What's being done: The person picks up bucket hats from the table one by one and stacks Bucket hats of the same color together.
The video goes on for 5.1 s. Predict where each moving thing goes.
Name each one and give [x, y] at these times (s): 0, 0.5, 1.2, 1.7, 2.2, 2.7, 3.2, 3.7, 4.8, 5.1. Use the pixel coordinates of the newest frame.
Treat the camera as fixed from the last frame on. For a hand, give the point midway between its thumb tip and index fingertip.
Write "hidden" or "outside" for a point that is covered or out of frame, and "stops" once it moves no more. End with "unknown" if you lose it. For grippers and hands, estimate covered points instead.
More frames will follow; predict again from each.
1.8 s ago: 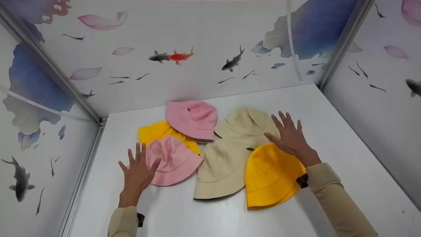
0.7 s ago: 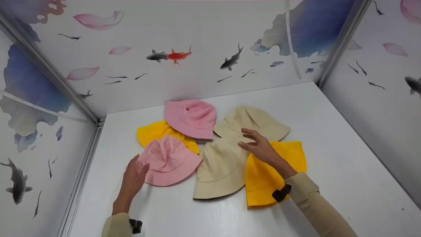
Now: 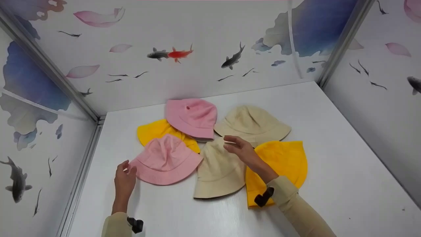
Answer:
light pink bucket hat: [166, 160] [166, 160] [166, 160] [165, 160] [165, 163] [173, 163] [180, 163] [188, 161] [204, 162] [209, 160]
left hand: [135, 164] [129, 166] [132, 168] [134, 168] [134, 166] [143, 166] [154, 170] [162, 168] [178, 170] [183, 168]
right hand: [228, 142] [214, 145] [205, 150] [202, 155] [197, 160] [205, 157] [212, 153] [221, 149] [238, 145] [243, 144]

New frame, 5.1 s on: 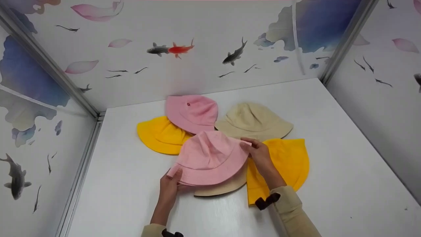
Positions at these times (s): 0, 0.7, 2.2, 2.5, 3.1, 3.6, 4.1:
light pink bucket hat: [209, 158] [217, 156] [234, 157] stops
left hand: [183, 166] [192, 162] [190, 154] [187, 145] [183, 132] [185, 130] [189, 129]
right hand: [244, 141] [251, 145] [269, 149] stops

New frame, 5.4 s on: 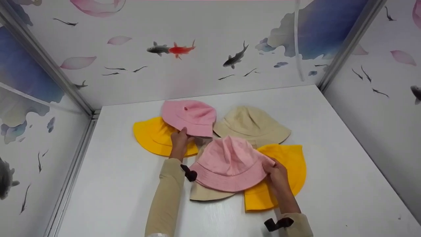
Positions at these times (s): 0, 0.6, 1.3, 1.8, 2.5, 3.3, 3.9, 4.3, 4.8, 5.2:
light pink bucket hat: [231, 164] [230, 164] [231, 165] [231, 166] [234, 168] [241, 176] [241, 180] [239, 183] [238, 186] hidden
pink bucket hat with red emblem: [190, 118] [186, 123] [185, 134] [184, 138] [186, 141] [204, 145] [216, 148] [224, 152] [226, 156] [225, 161]
left hand: [189, 126] [185, 129] [181, 132] [179, 139] [181, 144] [197, 149] [213, 154] [226, 162] [236, 170] [234, 177]

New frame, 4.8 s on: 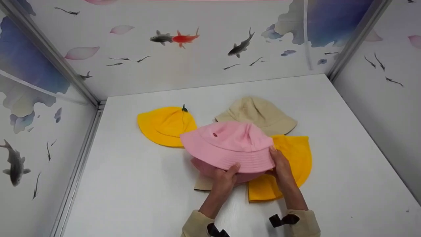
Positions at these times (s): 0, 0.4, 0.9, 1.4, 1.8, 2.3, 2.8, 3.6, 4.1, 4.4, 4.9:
pink bucket hat with red emblem: [230, 147] [229, 151] [229, 151] [228, 152] [228, 151] [228, 151] [226, 152] [220, 150] [216, 150] [215, 151] [208, 151]
left hand: [240, 160] [238, 167] [217, 166] [199, 163] [201, 161] [196, 157] [205, 156] [213, 161] [213, 163] [213, 162] [204, 165]
right hand: [270, 146] [268, 148] [267, 149] [267, 150] [268, 151] [268, 152] [267, 152] [261, 149] [257, 149] [255, 149] [250, 150]

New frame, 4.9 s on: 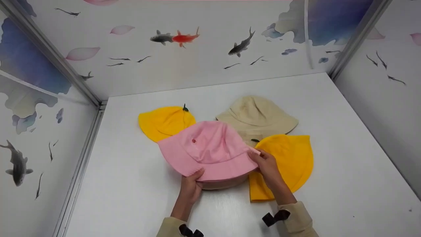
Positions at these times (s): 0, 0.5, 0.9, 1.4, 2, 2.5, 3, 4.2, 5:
pink bucket hat with red emblem: [209, 151] [190, 152] [173, 153] [160, 156] [150, 157] [148, 155] [145, 155] [150, 143] [149, 139]
yellow bucket hat with green leaf: [167, 122] [167, 122] [167, 122] [167, 122] [172, 120] [171, 120] [172, 120] [194, 112] [213, 107]
left hand: [205, 165] [186, 165] [174, 168] [162, 171] [151, 172] [148, 169] [145, 166] [142, 158] [141, 154]
right hand: [250, 150] [238, 146] [225, 146] [208, 138] [200, 135] [199, 133] [199, 134] [221, 110] [237, 104]

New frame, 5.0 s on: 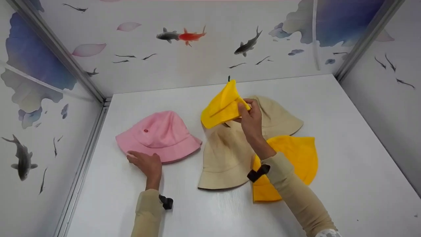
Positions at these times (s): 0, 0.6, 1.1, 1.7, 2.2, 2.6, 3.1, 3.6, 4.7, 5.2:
yellow bucket hat with green leaf: [224, 106] [224, 113] [219, 126] [215, 132] [212, 140] [210, 144] [209, 149] [209, 154] stops
left hand: [145, 152] [179, 141] [196, 142] [192, 141] [193, 147] [191, 152] [190, 158] [188, 162] stops
right hand: [242, 104] [249, 110] [250, 120] [252, 129] [256, 137] [255, 141] [257, 148] [263, 149] [289, 135] [294, 134]

